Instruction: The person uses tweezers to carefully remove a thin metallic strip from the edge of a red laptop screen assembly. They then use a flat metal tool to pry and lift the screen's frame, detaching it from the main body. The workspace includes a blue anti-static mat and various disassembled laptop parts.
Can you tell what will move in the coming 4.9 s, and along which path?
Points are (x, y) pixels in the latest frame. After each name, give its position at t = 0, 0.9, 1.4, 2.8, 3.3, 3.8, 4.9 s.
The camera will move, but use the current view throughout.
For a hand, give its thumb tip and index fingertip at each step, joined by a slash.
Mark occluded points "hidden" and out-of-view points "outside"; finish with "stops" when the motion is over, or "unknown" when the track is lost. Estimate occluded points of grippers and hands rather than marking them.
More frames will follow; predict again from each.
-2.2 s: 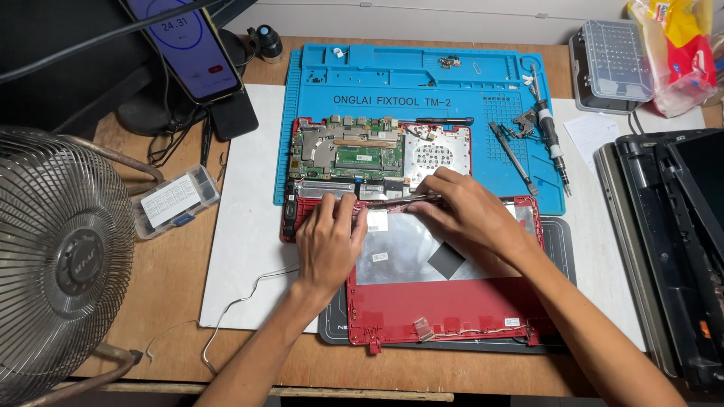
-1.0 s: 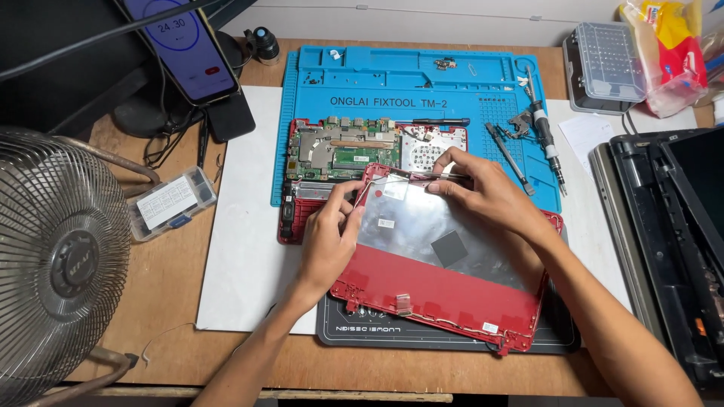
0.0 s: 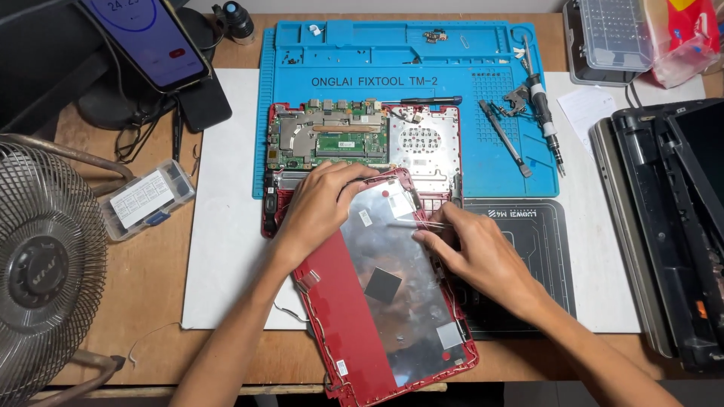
metal tweezers: (428, 225) (475, 188) (436, 229) (444, 227) (436, 233) (433, 229) (427, 229)
thin white and black antenna cable: (278, 306) hidden hidden (277, 210) (278, 211) (278, 209) (274, 297)
left hand: (362, 182)/(377, 175) (363, 192)/(362, 177) (356, 192)/(355, 191) (356, 195)/(358, 193) (362, 195)/(358, 200) (359, 195)/(358, 202) (314, 183)/(317, 179)
right hand: (423, 241)/(434, 236) (451, 179)/(468, 176) (404, 224)/(410, 222) (407, 222)/(414, 221) (403, 239)/(415, 229) (395, 239)/(407, 226) (396, 234)/(408, 224)

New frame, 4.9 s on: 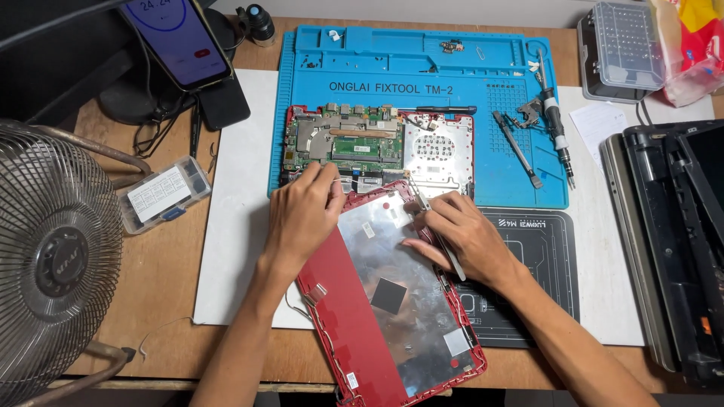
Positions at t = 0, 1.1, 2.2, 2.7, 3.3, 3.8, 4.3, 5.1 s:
red laptop screen back cover: (387, 292) (400, 286) stops
metal tweezers: (440, 235) (457, 226) (470, 214) (468, 217) (468, 219) (468, 217) (468, 216) (473, 214)
thin white and black antenna cable: (287, 296) (305, 218) (324, 179) (325, 182) (309, 193) (311, 194) (312, 186) (320, 183)
left hand: (332, 185)/(335, 182) (328, 192)/(339, 175) (328, 187)/(336, 174) (329, 184)/(336, 181) (317, 175)/(331, 173) (319, 183)/(332, 173) (324, 186)/(332, 167) (335, 187)/(341, 175)
right hand: (410, 239)/(421, 230) (444, 208)/(442, 217) (443, 205)/(448, 211) stops

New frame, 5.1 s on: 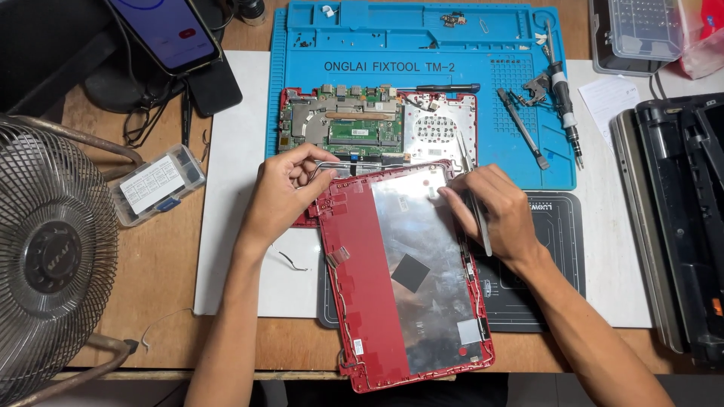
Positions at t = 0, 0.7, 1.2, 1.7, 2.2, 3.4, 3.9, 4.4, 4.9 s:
left hand: (331, 173)/(337, 160) (311, 153)/(332, 153) (308, 158)/(325, 148) (305, 163)/(324, 149) (307, 160)/(324, 152) (324, 163)/(327, 159) (322, 163)/(323, 158) (324, 164)/(332, 163) (324, 168)/(332, 162)

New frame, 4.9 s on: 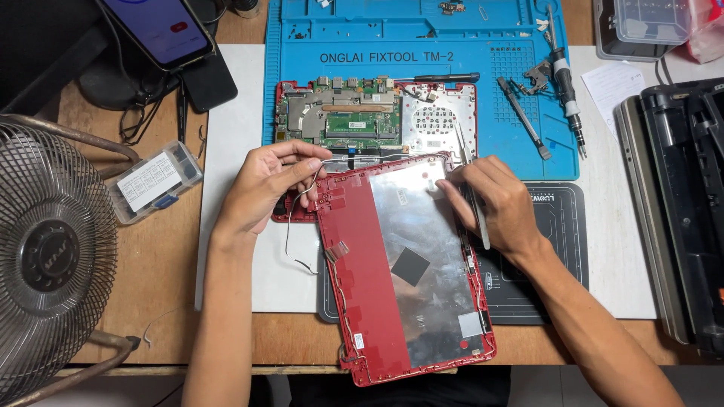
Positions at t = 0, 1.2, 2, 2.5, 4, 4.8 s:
metal tweezers: (475, 190) (474, 191) (515, 171) (524, 163) (506, 167) (489, 177)
thin white and black antenna cable: (313, 177) (312, 164) (314, 163) (318, 164) (330, 172) (333, 180)
left hand: (320, 162)/(328, 156) (326, 165)/(325, 155) (326, 162)/(329, 161) (329, 167)/(330, 157) (345, 176)/(349, 175) (340, 183)/(345, 187)
right hand: (441, 183)/(451, 188) (443, 183)/(450, 186) (487, 151)/(488, 164) (507, 135)/(496, 150) (470, 157)/(476, 162) (452, 181)/(464, 175)

